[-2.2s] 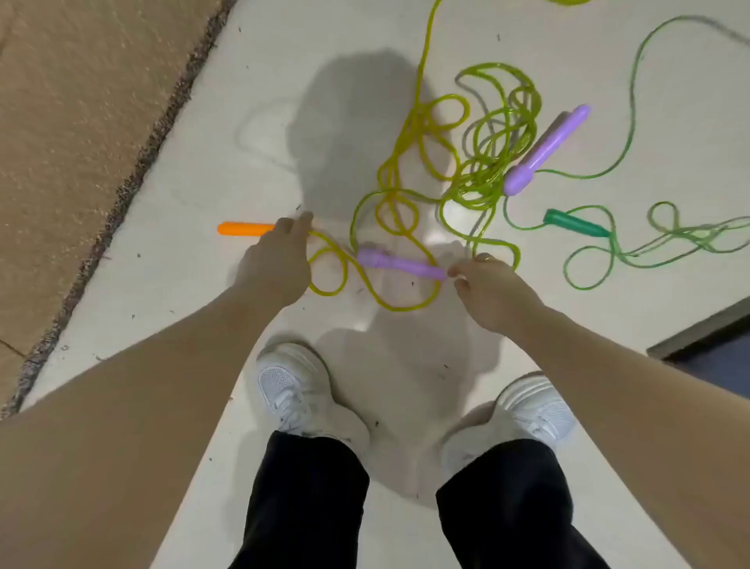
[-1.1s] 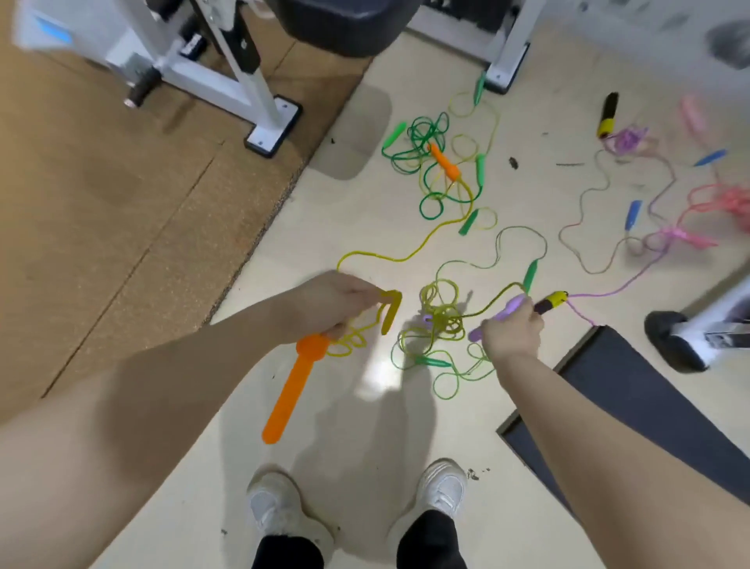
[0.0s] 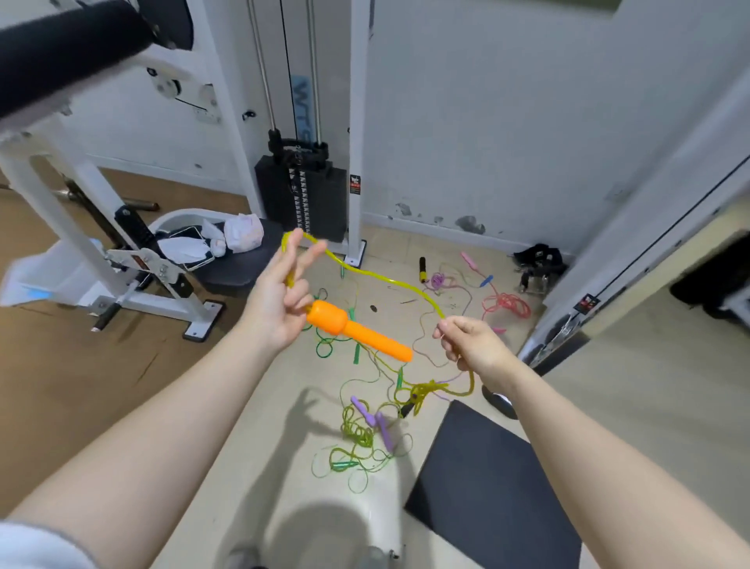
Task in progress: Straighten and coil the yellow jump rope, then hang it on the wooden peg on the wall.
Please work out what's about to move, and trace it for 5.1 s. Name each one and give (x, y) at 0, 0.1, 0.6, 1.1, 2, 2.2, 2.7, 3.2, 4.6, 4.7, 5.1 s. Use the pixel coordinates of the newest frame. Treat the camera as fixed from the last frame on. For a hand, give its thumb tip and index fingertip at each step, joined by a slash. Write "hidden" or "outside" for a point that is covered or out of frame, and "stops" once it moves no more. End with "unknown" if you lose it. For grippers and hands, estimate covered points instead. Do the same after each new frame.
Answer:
yellow jump rope with orange handles: (381, 279) (389, 276) (357, 293) (305, 308) (297, 320) (310, 311) (303, 312) (289, 320) (310, 328) (306, 321) (303, 311)
left hand: (296, 247)/(305, 235) (343, 281)/(347, 268) (346, 338)/(346, 353) (302, 186)/(297, 188) (291, 316)/(289, 300) (299, 299)/(295, 291) (306, 252)/(293, 269) (302, 263)/(297, 287) (305, 304)/(294, 309) (305, 285)/(299, 292) (304, 271)/(299, 274)
right hand: (441, 322)/(438, 339) (445, 300)/(440, 313) (366, 184)/(343, 177) (296, 328)/(298, 312) (317, 278)/(322, 281) (345, 276)/(344, 288) (338, 280)/(331, 278) (303, 292)/(311, 298) (380, 243)/(350, 248) (353, 246)/(339, 259) (328, 277)/(322, 275)

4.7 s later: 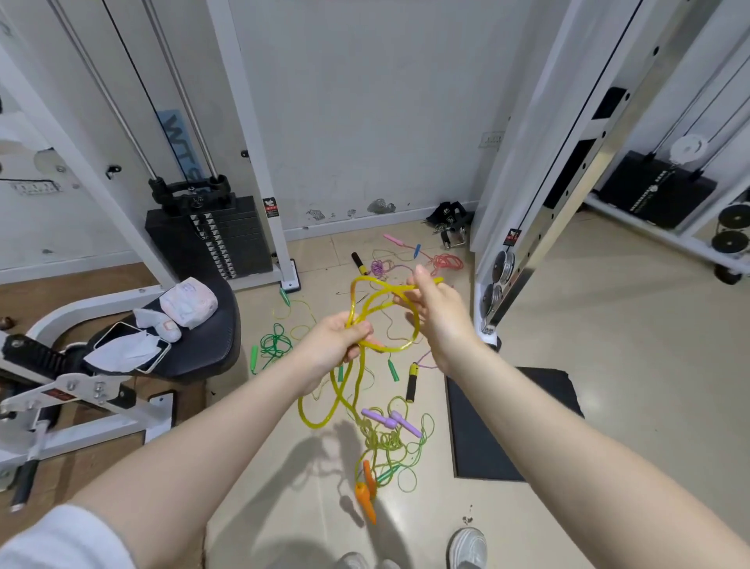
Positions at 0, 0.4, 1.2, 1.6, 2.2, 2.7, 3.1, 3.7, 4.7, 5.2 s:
yellow jump rope with orange handles: (361, 358) (353, 350) (385, 347) (371, 345) (381, 344) (376, 328) (355, 375) (390, 380) (412, 362) (412, 310)
left hand: (368, 322)/(370, 331) (367, 309)/(368, 314) (388, 382)/(395, 366) (399, 385)/(383, 346) (397, 359)/(394, 382) (391, 331)/(403, 346) (351, 310)/(358, 345) (404, 412)/(407, 415) (394, 316)/(420, 320) (375, 332)/(379, 341)
right hand: (415, 264)/(401, 283) (395, 304)/(388, 304) (445, 227)/(430, 219) (417, 248)/(404, 238) (436, 244)/(411, 244) (380, 395)/(370, 389) (385, 342)/(382, 362) (438, 279)/(424, 277) (424, 335)/(413, 337) (500, 279)/(498, 288)

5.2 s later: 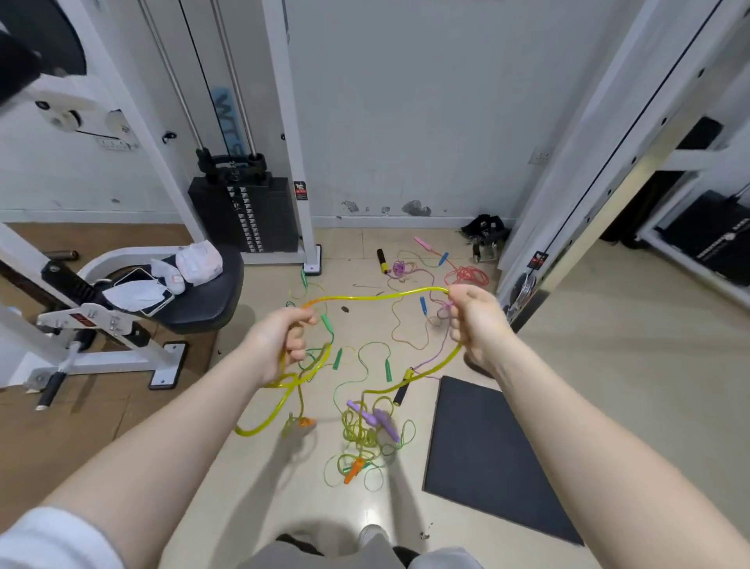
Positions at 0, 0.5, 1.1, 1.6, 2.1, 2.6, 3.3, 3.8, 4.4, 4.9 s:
yellow jump rope with orange handles: (352, 299) (377, 270) (398, 328) (389, 320) (381, 318) (359, 375) (370, 316) (369, 338) (369, 330) (348, 340)
left hand: (312, 313)/(310, 321) (325, 304)/(303, 283) (380, 354)/(379, 374) (389, 215)/(414, 225) (389, 332)/(392, 357) (380, 266)/(386, 305) (386, 313)/(391, 336) (369, 263)/(368, 215) (388, 288)/(411, 309) (335, 259)/(344, 268)
right hand: (452, 287)/(445, 295) (451, 288)/(463, 301) (483, 238)/(474, 220) (382, 341)/(368, 342) (476, 227)/(445, 220) (377, 293)/(374, 314) (471, 279)/(454, 296) (424, 324)/(431, 338) (388, 286)/(399, 288) (392, 386)/(385, 384)

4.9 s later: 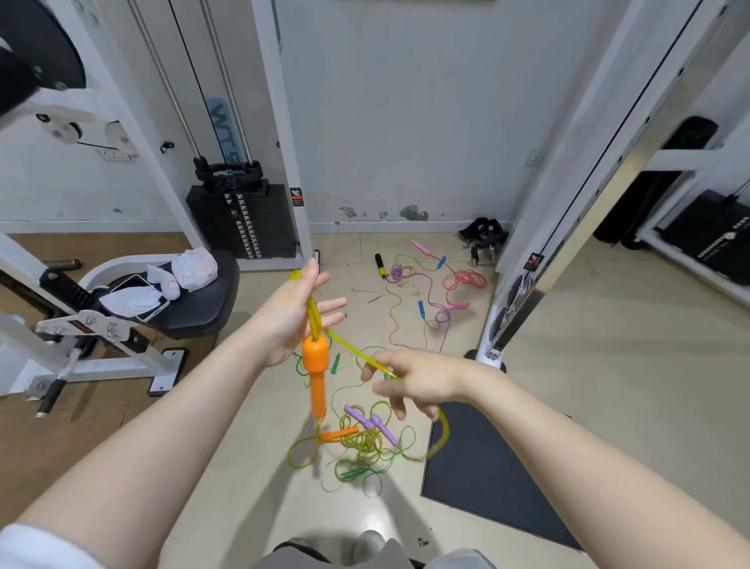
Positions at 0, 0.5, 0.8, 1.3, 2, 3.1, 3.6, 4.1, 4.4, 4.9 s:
yellow jump rope with orange handles: (328, 340) (364, 338) (332, 331) (360, 335) (360, 336) (357, 330) (373, 352) (324, 311) (366, 343) (318, 309)
left hand: (314, 259)/(327, 269) (382, 264)/(438, 304) (341, 276)/(324, 261) (373, 265)/(432, 330) (365, 259)/(412, 338) (325, 258)/(372, 278) (378, 292)/(412, 375) (336, 261)/(347, 269) (380, 284)/(404, 361) (322, 249)/(337, 255)
right hand: (372, 385)/(366, 384) (379, 328)/(387, 347) (374, 396)/(368, 379) (381, 330)/(385, 339) (388, 302)/(397, 316) (369, 368)/(360, 364) (392, 306)/(399, 311) (382, 379)/(370, 386) (381, 308)/(398, 311) (376, 392)/(367, 383)

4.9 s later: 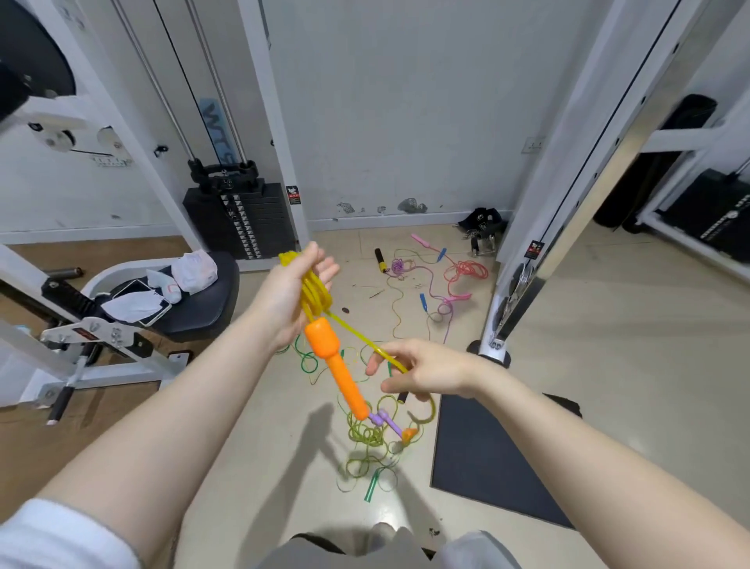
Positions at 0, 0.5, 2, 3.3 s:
yellow jump rope with orange handles: (316, 305) (361, 332) (356, 355) (348, 335)
left hand: (318, 245)/(334, 251) (345, 248)/(419, 327) (378, 301)/(395, 379) (381, 326)/(397, 347)
right hand: (378, 386)/(369, 377) (373, 284)/(380, 303) (377, 325)/(395, 320) (358, 311)/(350, 270)

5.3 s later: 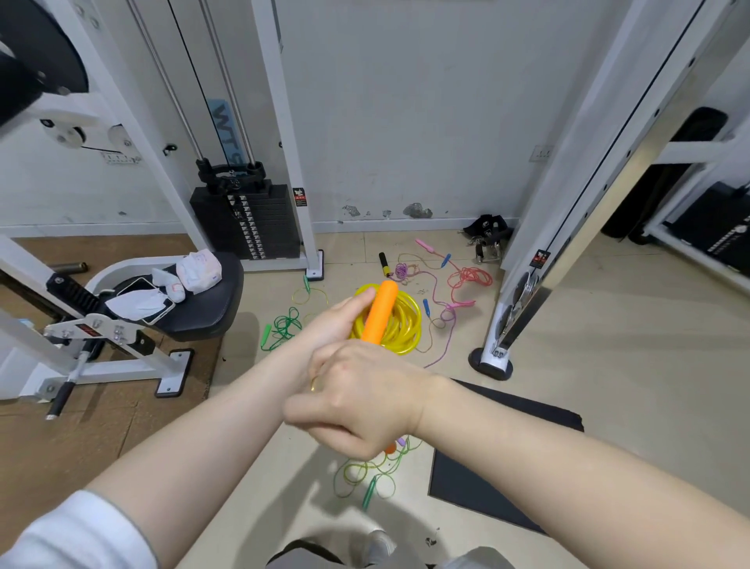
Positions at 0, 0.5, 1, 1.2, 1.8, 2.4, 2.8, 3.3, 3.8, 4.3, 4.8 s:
yellow jump rope with orange handles: (388, 320) (383, 304) (378, 289) (373, 263) (329, 118) (335, 79) (354, 37) outside outside outside outside

